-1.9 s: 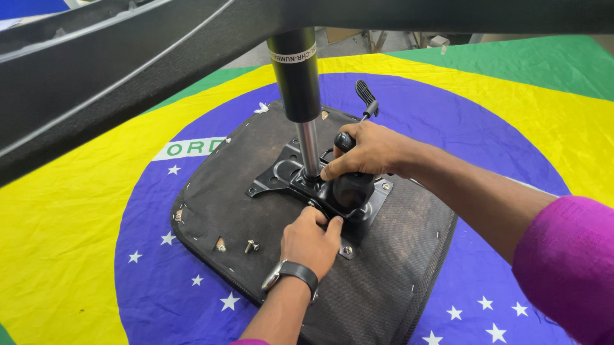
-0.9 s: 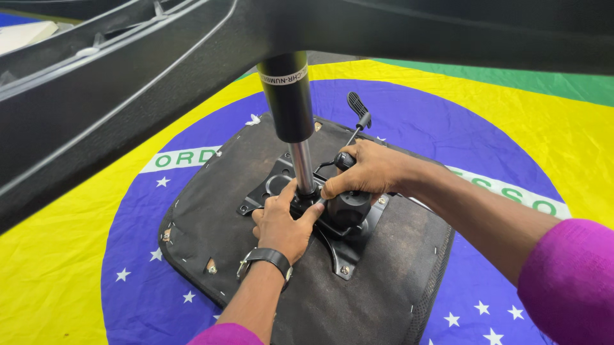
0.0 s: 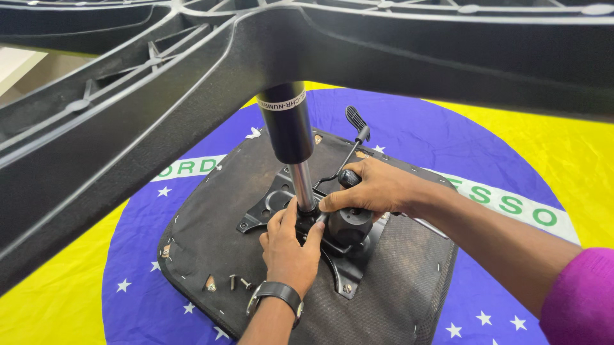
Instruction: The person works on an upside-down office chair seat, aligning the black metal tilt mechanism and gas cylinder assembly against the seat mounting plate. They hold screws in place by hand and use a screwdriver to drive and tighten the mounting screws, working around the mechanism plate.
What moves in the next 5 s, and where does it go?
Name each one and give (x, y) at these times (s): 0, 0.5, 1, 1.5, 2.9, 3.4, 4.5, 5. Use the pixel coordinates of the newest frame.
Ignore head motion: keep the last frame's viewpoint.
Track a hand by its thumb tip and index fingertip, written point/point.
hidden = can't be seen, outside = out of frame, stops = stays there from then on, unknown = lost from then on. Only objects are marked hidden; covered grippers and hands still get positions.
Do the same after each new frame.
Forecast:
black-handled screwdriver: (398, 211) (407, 254) (431, 264) (415, 270) (350, 257) (349, 263) (337, 278) (343, 272)
black tilt mechanism with gas cylinder and chair base: (310, 217) (308, 229) (305, 228) stops
left hand: (321, 229)/(295, 198) (309, 243)/(282, 235) (309, 249)/(293, 240) (346, 298)/(345, 285) stops
right hand: (325, 205)/(340, 203) (352, 187)/(358, 218) (377, 228)/(386, 238) (372, 239)/(380, 238) (341, 245)/(366, 237) (334, 247)/(358, 243) (331, 275)/(340, 266) (308, 243)/(364, 269)

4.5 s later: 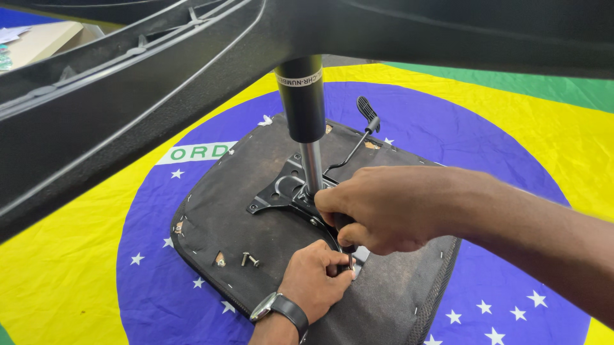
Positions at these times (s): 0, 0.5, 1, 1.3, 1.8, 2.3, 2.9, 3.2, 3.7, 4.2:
black-handled screwdriver: (348, 246) (354, 241) (358, 237) (356, 264) (358, 233) (351, 259) (366, 252) (365, 242) (362, 256) (362, 254)
right hand: (343, 243)/(352, 236) (322, 213)/(375, 240) (356, 259)/(386, 252) (367, 265)/(364, 267) (374, 243)/(372, 227) (376, 266)/(377, 257) (359, 229)/(394, 227) (376, 257)/(418, 256) (373, 259)/(360, 248) (357, 238)/(401, 254)

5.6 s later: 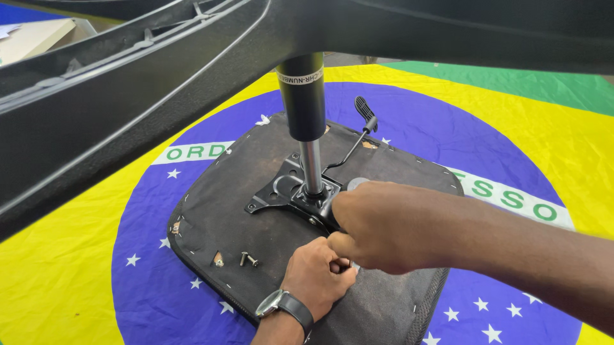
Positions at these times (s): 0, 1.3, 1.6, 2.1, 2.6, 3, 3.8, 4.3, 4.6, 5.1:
black-handled screwdriver: hidden (348, 265) (347, 264) (356, 244) (352, 252) (348, 258) (373, 231) (381, 232) stops
left hand: (354, 271)/(341, 270) (357, 264)/(347, 259) (358, 269)/(348, 267) (356, 268)/(344, 265) (356, 271)/(348, 260) (357, 269)/(345, 270) (354, 268)/(348, 267) (352, 269)/(351, 265) (354, 267)/(348, 261) (356, 270)/(344, 265)
right hand: (331, 243)/(374, 249) (382, 255)/(348, 247) (372, 260)/(355, 255) (347, 224)/(381, 228) (359, 260)/(347, 264) (327, 226)/(369, 243) (385, 235)/(410, 215) (380, 227)/(409, 216) (377, 229)/(413, 224) (378, 219)/(423, 227)

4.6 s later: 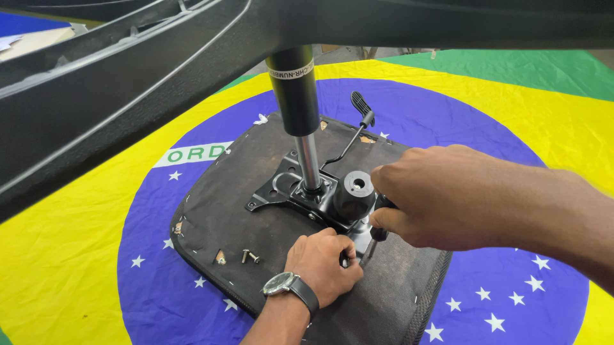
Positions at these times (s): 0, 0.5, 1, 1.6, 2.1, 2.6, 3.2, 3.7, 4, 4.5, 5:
black-handled screwdriver: (380, 230) (378, 229) (367, 235) (364, 234) (358, 234) (359, 230) (352, 243) (352, 238) (349, 242) (350, 254) (348, 253)
right hand: (376, 223)/(412, 218) (377, 213)/(422, 220) (359, 219)/(406, 222) (358, 220)/(401, 219) (354, 224)/(380, 217) (354, 214)/(377, 205) (339, 234)/(363, 221) (342, 230)/(380, 212) (336, 226)/(364, 218) (335, 236)/(378, 222) (370, 244)/(357, 245)

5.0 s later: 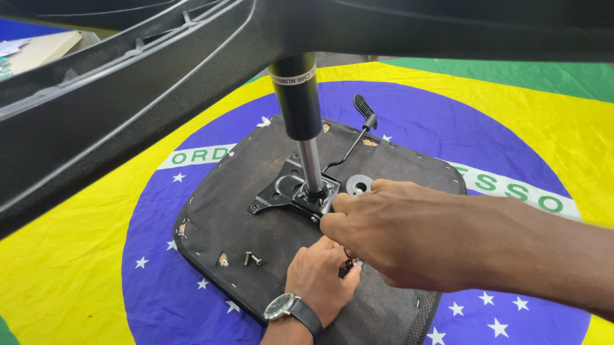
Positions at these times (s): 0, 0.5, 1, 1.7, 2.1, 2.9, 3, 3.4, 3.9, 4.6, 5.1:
black-handled screwdriver: (349, 257) (351, 256) hidden hidden hidden (343, 258) (348, 257) (368, 254) (396, 249) (406, 244) (402, 244)
left hand: (359, 269)/(350, 265) (357, 262)/(349, 264) (353, 270)/(342, 271) (355, 270)/(344, 273) (343, 271)/(344, 266) (357, 265)/(350, 263) (357, 266)/(343, 265) (356, 275)/(349, 271) (360, 268)/(350, 264) (357, 269)/(348, 262) (352, 272)/(346, 265)
right hand: (371, 249)/(358, 250) (315, 222)/(383, 243) (368, 264)/(358, 265) (359, 257)/(399, 273) (376, 273)/(386, 277) (343, 241)/(353, 230) (352, 251)/(350, 246) (378, 290)/(355, 286) (428, 247)/(446, 245) (424, 248)/(450, 239) (412, 249)/(445, 243)

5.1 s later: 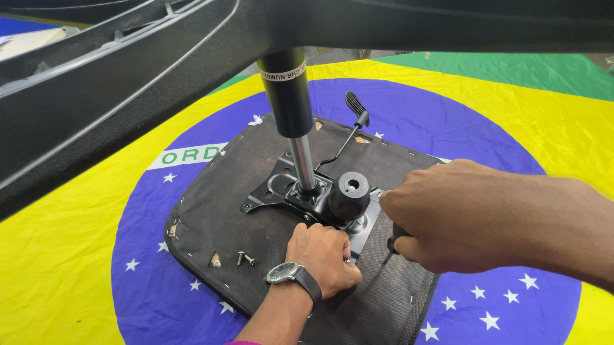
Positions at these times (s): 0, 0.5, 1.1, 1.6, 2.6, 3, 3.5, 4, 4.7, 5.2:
black-handled screwdriver: (396, 240) (397, 239) (392, 241) (383, 240) (368, 236) (366, 236) (357, 228) (348, 253) (352, 253) (350, 234)
left hand: (347, 269)/(341, 262) (348, 265)/(339, 261) (349, 266)/(347, 245) (346, 269)/(345, 246) (353, 264)/(347, 263) (357, 271)/(347, 269) (356, 267)/(347, 262) (348, 269)/(346, 269) (348, 268)/(343, 268) (345, 270)/(341, 268)
right hand: (407, 244)/(438, 238) (407, 243)/(438, 237) (402, 246)/(439, 247) (386, 250)/(418, 240) (365, 247)/(404, 240) (367, 245)/(412, 243) (344, 223)/(368, 222) (359, 259)/(362, 260) (347, 261)/(373, 256) (343, 243)/(385, 230)

